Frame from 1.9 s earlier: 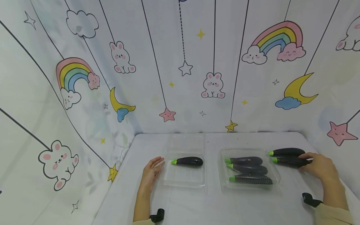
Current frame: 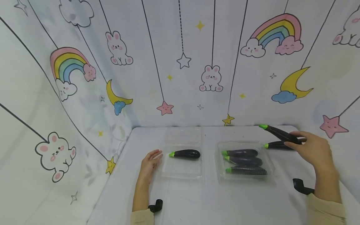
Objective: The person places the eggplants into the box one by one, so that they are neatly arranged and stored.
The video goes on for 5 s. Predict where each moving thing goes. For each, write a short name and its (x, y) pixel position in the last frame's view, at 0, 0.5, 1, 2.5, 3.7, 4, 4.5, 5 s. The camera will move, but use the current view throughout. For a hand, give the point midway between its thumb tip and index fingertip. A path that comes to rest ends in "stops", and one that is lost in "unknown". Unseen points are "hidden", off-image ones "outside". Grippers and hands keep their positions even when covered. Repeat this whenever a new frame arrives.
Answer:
dark purple eggplant with green stem: (281, 134) (273, 132) (261, 130) (221, 134) (199, 140) (194, 144) (186, 149) (182, 154)
right hand: (292, 139) (283, 137) (270, 135) (229, 138) (207, 145) (202, 148) (194, 153) (189, 156)

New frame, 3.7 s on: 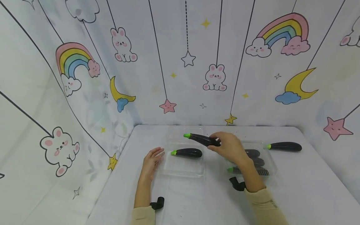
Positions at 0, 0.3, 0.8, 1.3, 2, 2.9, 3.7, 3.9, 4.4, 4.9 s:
dark purple eggplant with green stem: (202, 139) (197, 143) (189, 148) (184, 152) (183, 158) (184, 160) stops
right hand: (210, 144) (205, 147) (197, 152) (192, 155) (190, 159) (190, 160) (196, 152) (200, 150) (215, 144) (232, 139)

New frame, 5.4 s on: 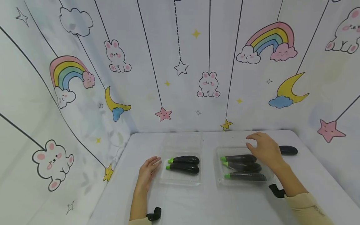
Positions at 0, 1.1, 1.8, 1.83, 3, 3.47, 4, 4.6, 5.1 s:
dark purple eggplant with green stem: (285, 150) (277, 149) (277, 150) (277, 150) (276, 148) (275, 148) (276, 147) (274, 141) (271, 137)
right hand: (249, 142) (281, 150) (282, 151) (282, 151) (288, 150) (287, 149) (288, 149) (285, 144) (281, 140)

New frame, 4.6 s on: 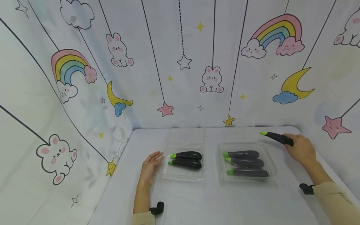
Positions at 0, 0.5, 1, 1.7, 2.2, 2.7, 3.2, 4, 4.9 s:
dark purple eggplant with green stem: (277, 137) (274, 134) (269, 132) (257, 131) (248, 134) (240, 137) (231, 141) (216, 150) (195, 157)
right hand: (289, 141) (285, 137) (279, 135) (267, 134) (258, 137) (249, 140) (239, 144) (223, 152) (202, 160)

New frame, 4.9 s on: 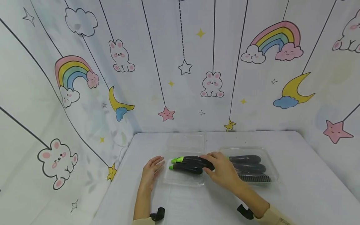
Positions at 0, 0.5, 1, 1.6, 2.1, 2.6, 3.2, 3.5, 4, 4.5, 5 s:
dark purple eggplant with green stem: (196, 161) (188, 166) (183, 170) (184, 174) (185, 177) stops
left hand: (161, 160) (161, 160) (161, 160) (161, 160) (161, 160) (162, 160) (161, 159) (159, 155) (161, 150) stops
right hand: (203, 164) (195, 168) (190, 173) (190, 175) (192, 176) (192, 168) (204, 151) (207, 148) stops

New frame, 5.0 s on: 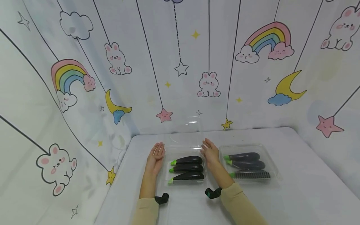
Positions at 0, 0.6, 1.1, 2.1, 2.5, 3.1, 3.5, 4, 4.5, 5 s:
left hand: (160, 150) (159, 150) (157, 147) (157, 151) (156, 152) (155, 162) (155, 168) (158, 178) (160, 182) (160, 182)
right hand: (205, 145) (206, 144) (205, 145) (205, 148) (208, 149) (210, 158) (210, 167) (210, 180) (209, 182) (208, 183)

